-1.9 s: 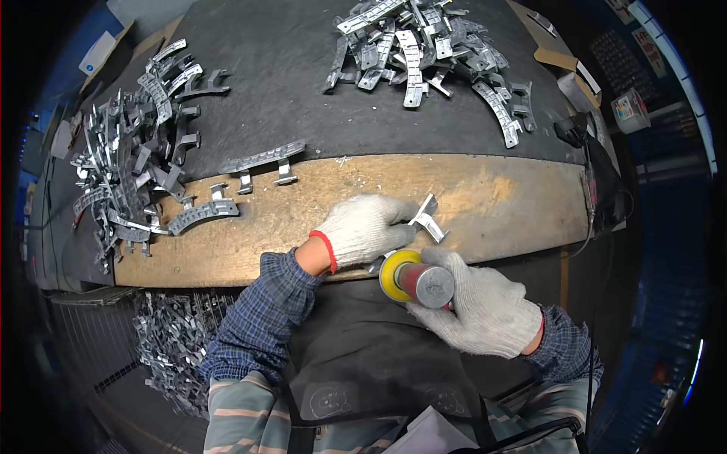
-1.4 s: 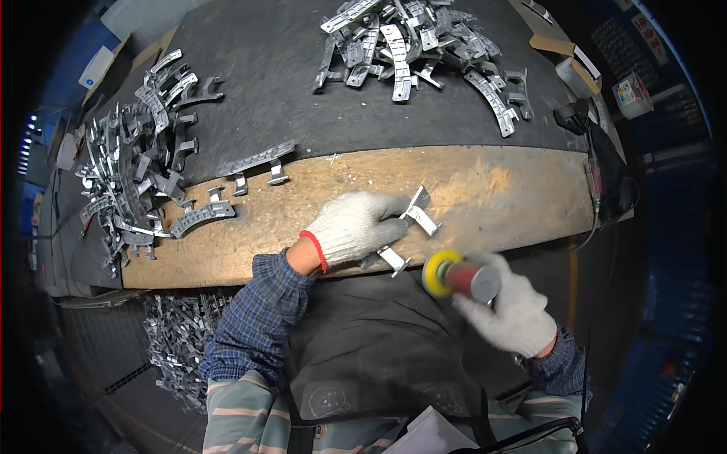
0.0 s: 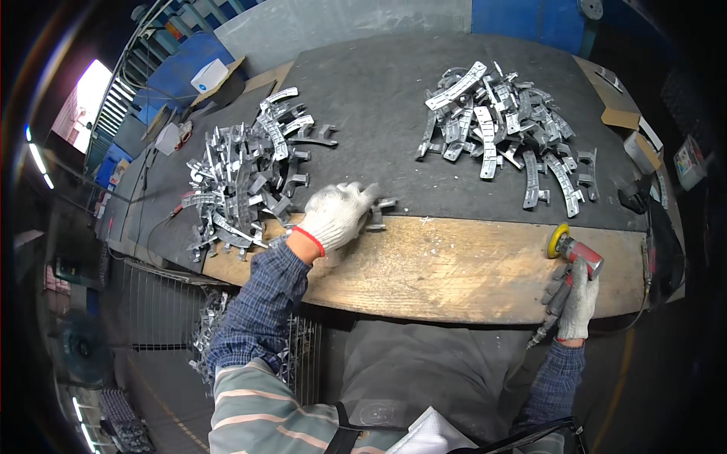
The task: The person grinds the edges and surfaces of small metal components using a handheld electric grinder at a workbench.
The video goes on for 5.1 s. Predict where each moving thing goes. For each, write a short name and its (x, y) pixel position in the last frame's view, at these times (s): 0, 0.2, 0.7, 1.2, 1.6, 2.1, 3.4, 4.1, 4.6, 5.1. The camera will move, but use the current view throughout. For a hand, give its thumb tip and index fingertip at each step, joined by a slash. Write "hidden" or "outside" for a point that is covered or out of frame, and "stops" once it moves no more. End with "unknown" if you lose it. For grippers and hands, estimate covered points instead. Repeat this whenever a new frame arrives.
red handheld grinder with yellow disc: (576, 251) (579, 254) (577, 252) (570, 279) (520, 319) (497, 320) (512, 336) (476, 329) (490, 346) (472, 329)
curved metal bracket with two tabs: (358, 207) (386, 201) (401, 219) (409, 242) (466, 298) (466, 299) (467, 298) (471, 289) stops
left hand: (364, 213)/(375, 188) (389, 203)/(389, 180) (389, 221)/(411, 204) (407, 249)/(420, 230) (463, 303)/(474, 285) (464, 305)/(472, 286) (464, 302)/(470, 287) (474, 294)/(480, 280) stops
right hand: (581, 258)/(575, 260) (580, 262)/(574, 265) (579, 260)/(573, 261) (567, 292)/(568, 280) (510, 339)/(534, 305) (486, 344)/(517, 305) (499, 358)/(529, 321) (467, 357)/(494, 313) (480, 368)/(509, 328) (464, 355)/(493, 311)

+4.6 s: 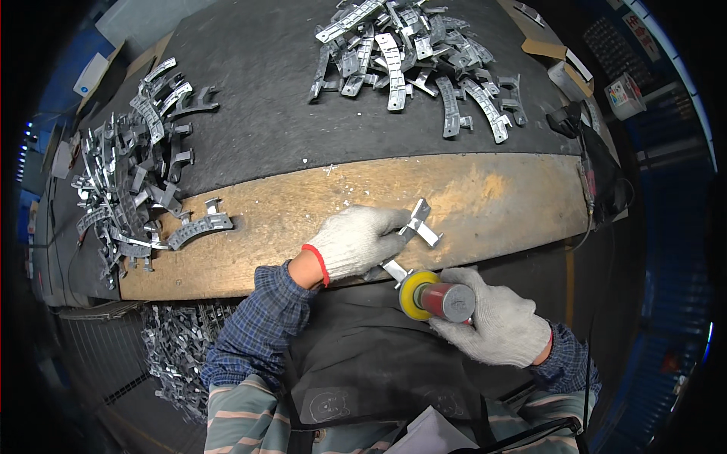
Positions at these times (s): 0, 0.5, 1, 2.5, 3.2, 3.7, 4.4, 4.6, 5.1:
red handheld grinder with yellow disc: (437, 299) (413, 286) (465, 277) (530, 179) (494, 227) (461, 265) (458, 276) (470, 279) (461, 262)
curved metal bracket with two tabs: (396, 238) (400, 239) (394, 238) (460, 96) stops
curved metal bracket with two tabs: (198, 227) (198, 227) (198, 227) (199, 227) (396, 241) (402, 246) stops
left hand: (403, 244)/(405, 226) (405, 243)/(406, 226) (401, 243)/(400, 228) (205, 241)/(202, 210) (397, 243)/(400, 225) (403, 247)/(404, 226) stops
right hand: (435, 327)/(453, 273) (412, 319)/(431, 260) (462, 300)/(480, 260) (532, 185)/(521, 191) (491, 249)/(494, 221) (454, 293)/(474, 247) (453, 304)/(477, 257) (463, 304)/(483, 261) (455, 288)/(475, 245)

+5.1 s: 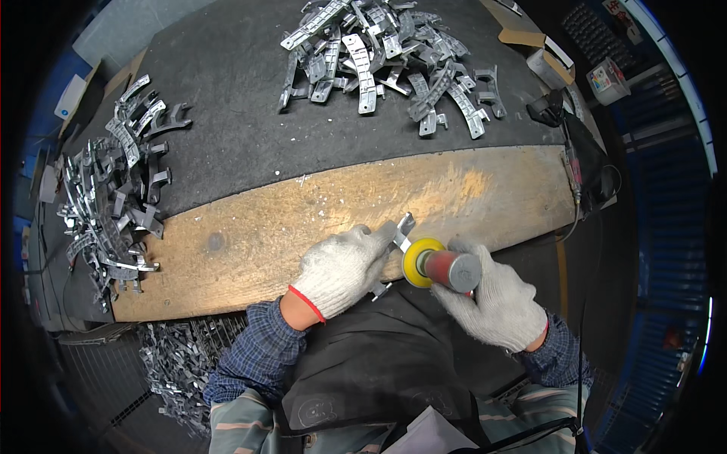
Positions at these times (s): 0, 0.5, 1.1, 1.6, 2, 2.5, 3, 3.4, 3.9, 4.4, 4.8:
red handheld grinder with yellow disc: (442, 266) (435, 296) (405, 308) (410, 300) (403, 307) (495, 196) (510, 178) stops
curved metal bracket with two tabs: (384, 252) (382, 245) (392, 245) (389, 243) (393, 241) (373, 243) (491, 87) stops
curved metal bracket with two tabs: hidden hidden hidden hidden hidden hidden hidden hidden (138, 200) (247, 220) (265, 212)
curved metal bracket with two tabs: hidden hidden hidden hidden hidden hidden hidden hidden hidden (224, 200) (244, 187)
left hand: (385, 254)/(386, 234) (385, 253)/(387, 236) (386, 252)/(390, 233) (387, 251)/(389, 237) (387, 250)/(390, 232) (378, 251)/(382, 228) (492, 86)/(522, 74) (339, 215)/(342, 183) (160, 219)/(144, 191) (249, 234)/(228, 207) (265, 244)/(251, 211)
right hand: (437, 293)/(456, 246) (431, 325)/(446, 268) (408, 340)/(419, 278) (412, 329)/(424, 271) (406, 338)/(421, 280) (495, 206)/(489, 202) (509, 183)/(499, 179) (517, 179)/(504, 190) stops

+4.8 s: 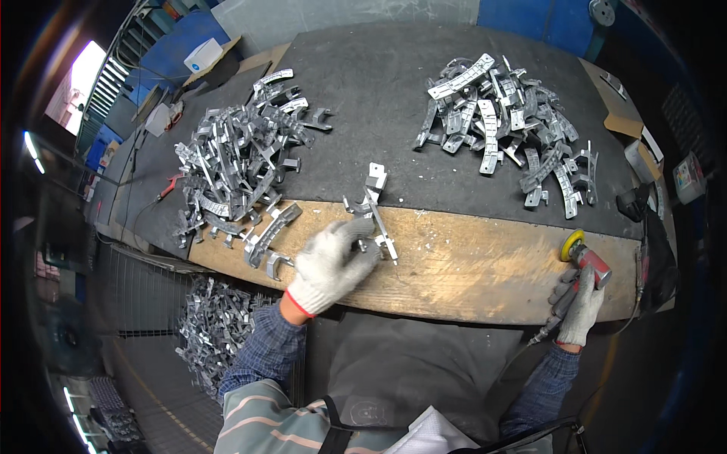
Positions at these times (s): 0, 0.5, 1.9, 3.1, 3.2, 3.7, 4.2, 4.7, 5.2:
red handheld grinder with yellow disc: (586, 258) (586, 259) (515, 308) (516, 307) (517, 316) (496, 334) (478, 331) (485, 337) (481, 343)
curved metal bracket with two tabs: (381, 227) (443, 252) (469, 290) (467, 290) (467, 291) (467, 285) (471, 287) stops
left hand: (371, 252)/(369, 222) (430, 275)/(445, 252) (473, 291)/(476, 276) stops
right hand: (590, 264)/(578, 272) (585, 265)/(574, 270) (503, 328)/(529, 299) (506, 324)/(530, 297) (506, 334)/(532, 308) (484, 356)/(511, 320) (467, 358)/(499, 312) (474, 360)/(504, 317) (469, 368)/(500, 325)

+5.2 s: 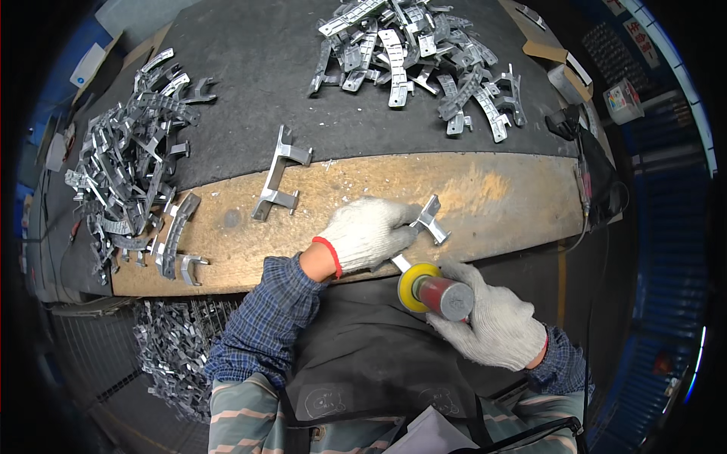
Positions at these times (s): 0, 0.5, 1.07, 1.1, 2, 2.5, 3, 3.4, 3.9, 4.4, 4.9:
red handheld grinder with yellow disc: (436, 293) (516, 189) (522, 178) (524, 178) (498, 201) (457, 264) (441, 267) (459, 281) (453, 261) (457, 283) (416, 292)
curved metal bracket with two tabs: (408, 232) (407, 234) (429, 190) (430, 188) (469, 105) stops
curved metal bracket with two tabs: (274, 173) (274, 173) (274, 173) (274, 173) (379, 232) (396, 243) stops
left hand: (411, 237)/(410, 221) (413, 238)/(425, 219) (399, 146)/(402, 118) (376, 153)/(376, 128) (384, 239)/(389, 211) (396, 248)/(400, 227) (395, 248)/(400, 226) (396, 244)/(397, 229) (395, 248)/(396, 229) (397, 240)/(399, 224) (399, 241)/(403, 227)
right hand: (432, 323)/(451, 268) (510, 199)/(508, 194) (520, 183)/(511, 189) (524, 184)/(513, 192) (495, 217)/(499, 197) (451, 290)/(468, 243) (434, 298)/(455, 249) (450, 307)/(471, 257) (444, 287)/(465, 241) (451, 305)/(472, 258) (415, 324)/(430, 263)

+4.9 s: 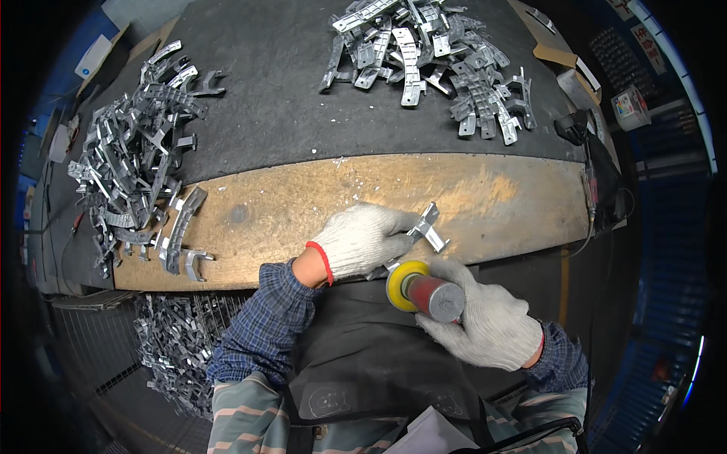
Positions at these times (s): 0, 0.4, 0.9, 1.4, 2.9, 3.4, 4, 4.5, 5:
red handheld grinder with yellow disc: (426, 293) (447, 304) (424, 296) (517, 211) (537, 186) (515, 216) (469, 263) (456, 263) (468, 267)
curved metal bracket with two tabs: (182, 228) (182, 228) (182, 228) (182, 228) (175, 217) (401, 241) (410, 241) stops
left hand: (409, 241)/(414, 227) (409, 242)/(414, 230) (410, 240)/(414, 228) (401, 244)/(405, 222) (182, 203)/(171, 177) (401, 240)/(402, 220) (408, 244)/(411, 223) stops
right hand: (424, 325)/(441, 264) (440, 333)/(459, 283) (423, 327)/(442, 267) (513, 223)/(511, 212) (538, 190)/(527, 199) (514, 231)/(513, 213) (462, 288)/(480, 244) (451, 293)/(472, 243) (462, 295)/(482, 246)

